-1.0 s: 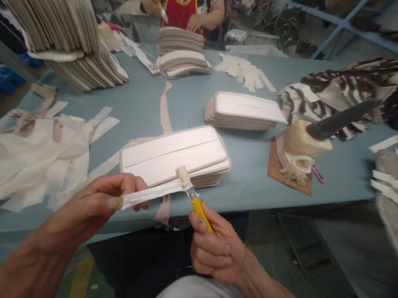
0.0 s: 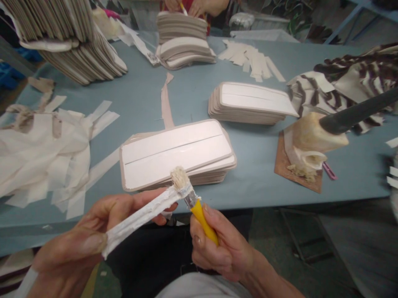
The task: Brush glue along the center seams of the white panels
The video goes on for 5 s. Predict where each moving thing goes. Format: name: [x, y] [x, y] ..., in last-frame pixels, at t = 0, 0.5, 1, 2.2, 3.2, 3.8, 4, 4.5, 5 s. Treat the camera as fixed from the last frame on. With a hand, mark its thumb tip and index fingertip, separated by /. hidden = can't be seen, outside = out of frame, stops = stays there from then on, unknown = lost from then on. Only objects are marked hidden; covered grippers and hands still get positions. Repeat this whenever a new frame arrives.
yellow-handled glue brush: [195, 204] [204, 213] [216, 196] [211, 188] [210, 188] [199, 205] [188, 210] [178, 210] [179, 205]
white fabric strip: [141, 218] [143, 222] [167, 206] [182, 183] [184, 185] [171, 201] [157, 208] [147, 209] [151, 205]
left hand: [111, 245]/[104, 244] [120, 229]/[120, 233] [146, 223]/[141, 237] [184, 197]/[189, 190] [188, 192]/[181, 203] [171, 214]/[171, 215] [153, 220]/[159, 222] [143, 224]/[141, 226] [143, 217]/[143, 227]
right hand: [203, 204]/[200, 245] [211, 209]/[212, 246] [221, 195]/[232, 234] [212, 190]/[225, 226] [212, 189]/[213, 214] [201, 202]/[208, 233] [191, 212]/[209, 237] [177, 214]/[203, 239] [180, 207]/[202, 238]

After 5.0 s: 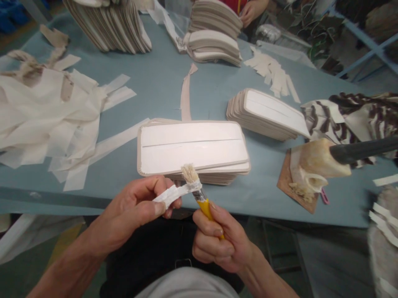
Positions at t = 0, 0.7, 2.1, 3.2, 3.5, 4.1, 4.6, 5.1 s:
yellow-handled glue brush: [201, 199] [196, 198] [194, 202] [188, 205] [187, 206] [187, 202] [189, 201] [190, 204]
white fabric strip: [172, 194] [172, 196] [172, 197] [168, 196] [170, 198] [170, 198] [169, 199] [167, 202]
left hand: [168, 205]/[159, 214] [175, 203]/[163, 216] [176, 201]/[166, 214] [181, 197]/[173, 208] [178, 200]/[171, 212] [176, 204]/[174, 213] [173, 200]/[170, 211] [170, 202]/[167, 214]
right hand: [209, 202]/[219, 236] [198, 203]/[197, 233] [199, 202]/[185, 238] [193, 203]/[193, 233] [191, 208]/[188, 232] [188, 207]/[183, 227] [191, 205]/[182, 222] [192, 199]/[182, 230]

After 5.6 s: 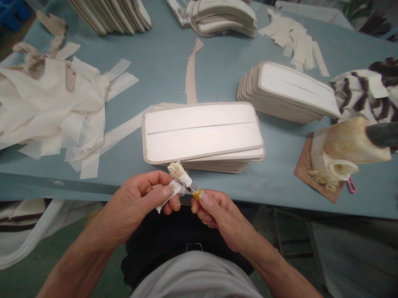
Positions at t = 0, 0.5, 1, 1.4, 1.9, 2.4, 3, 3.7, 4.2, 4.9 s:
yellow-handled glue brush: [195, 191] [191, 199] [193, 204] [198, 200] [196, 201] [196, 199] [199, 202] [197, 199] [197, 196] [198, 193]
white fabric strip: [173, 188] [176, 192] [180, 195] [184, 193] [185, 191] [186, 192] [188, 197] [187, 193] [185, 190] [183, 189]
left hand: [177, 185]/[173, 200] [177, 191]/[170, 209] [178, 193]/[173, 206] [184, 191]/[182, 202] [189, 193]/[181, 204] [185, 194]/[181, 204] [190, 196]/[179, 207] [185, 194]/[178, 206] [180, 188]/[178, 202] [181, 193]/[181, 197]
right hand: [199, 190]/[194, 216] [193, 204]/[194, 221] [194, 210]/[186, 217] [201, 201]/[195, 217] [199, 202]/[194, 218] [197, 203]/[194, 215] [201, 207]/[197, 220] [195, 204]/[195, 218] [193, 201]/[194, 215] [194, 196]/[194, 213]

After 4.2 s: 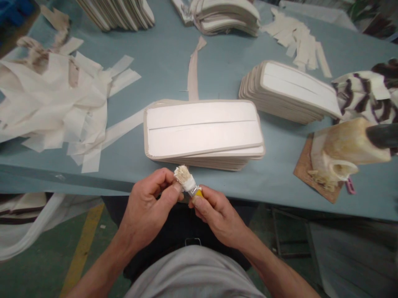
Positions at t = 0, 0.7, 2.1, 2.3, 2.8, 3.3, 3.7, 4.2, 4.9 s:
left hand: [180, 183]/[178, 196] [181, 188]/[181, 192] [190, 186]/[187, 186] [198, 192]/[191, 184] [190, 186]/[188, 185] [184, 185]/[185, 184] [186, 184]/[186, 184] [187, 186]/[189, 186] [185, 189]/[188, 188]
right hand: [193, 195]/[193, 210] [194, 191]/[194, 208] [193, 193]/[185, 187] [198, 194]/[184, 181] [197, 192]/[191, 213] [196, 188]/[191, 210] stops

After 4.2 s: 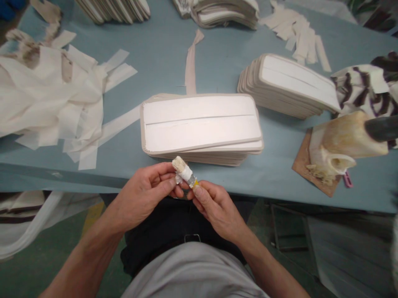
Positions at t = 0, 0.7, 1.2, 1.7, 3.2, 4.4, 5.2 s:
yellow-handled glue brush: [194, 183] [194, 187] [194, 188] [197, 189] [202, 186] [199, 189] [199, 186]
left hand: [185, 181]/[187, 181] [183, 183]/[185, 182] [182, 185]/[184, 186] [186, 185]/[188, 177] [182, 181]/[178, 187] [182, 181]/[174, 191] [184, 179]/[176, 192]
right hand: [191, 184]/[188, 201] [192, 188]/[188, 204] [191, 192]/[185, 188] [196, 195]/[185, 185] [202, 192]/[190, 175] [194, 195]/[189, 179] [192, 192]/[187, 175]

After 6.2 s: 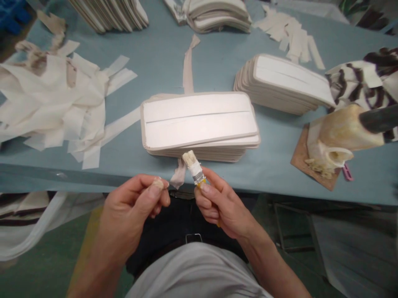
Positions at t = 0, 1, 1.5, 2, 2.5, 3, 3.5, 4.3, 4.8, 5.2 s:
yellow-handled glue brush: [200, 180] [201, 182] [200, 184] [200, 186] [197, 185] [197, 185] [194, 182] [198, 176] [201, 184] [195, 193]
white fabric strip: [195, 168] [195, 172] [193, 173] [192, 174] [190, 175] [189, 174] [187, 172] [192, 165] [195, 171] [189, 180]
left hand: [163, 179]/[162, 191] [191, 182]/[190, 183] [185, 182]/[189, 186] [187, 184]/[187, 185] [183, 182]/[185, 189] [181, 182]/[183, 189] [181, 183]/[183, 189] [193, 193]/[189, 174] [188, 179]/[191, 169] [188, 185]/[201, 178]
right hand: [197, 184]/[190, 175] [195, 187]/[193, 174] [197, 191]/[193, 173] [196, 191]/[192, 173] [195, 191]/[189, 174] [195, 190]/[189, 173] [194, 188]/[189, 171] [191, 185]/[192, 166] [202, 186]/[189, 193] [199, 195]/[187, 212]

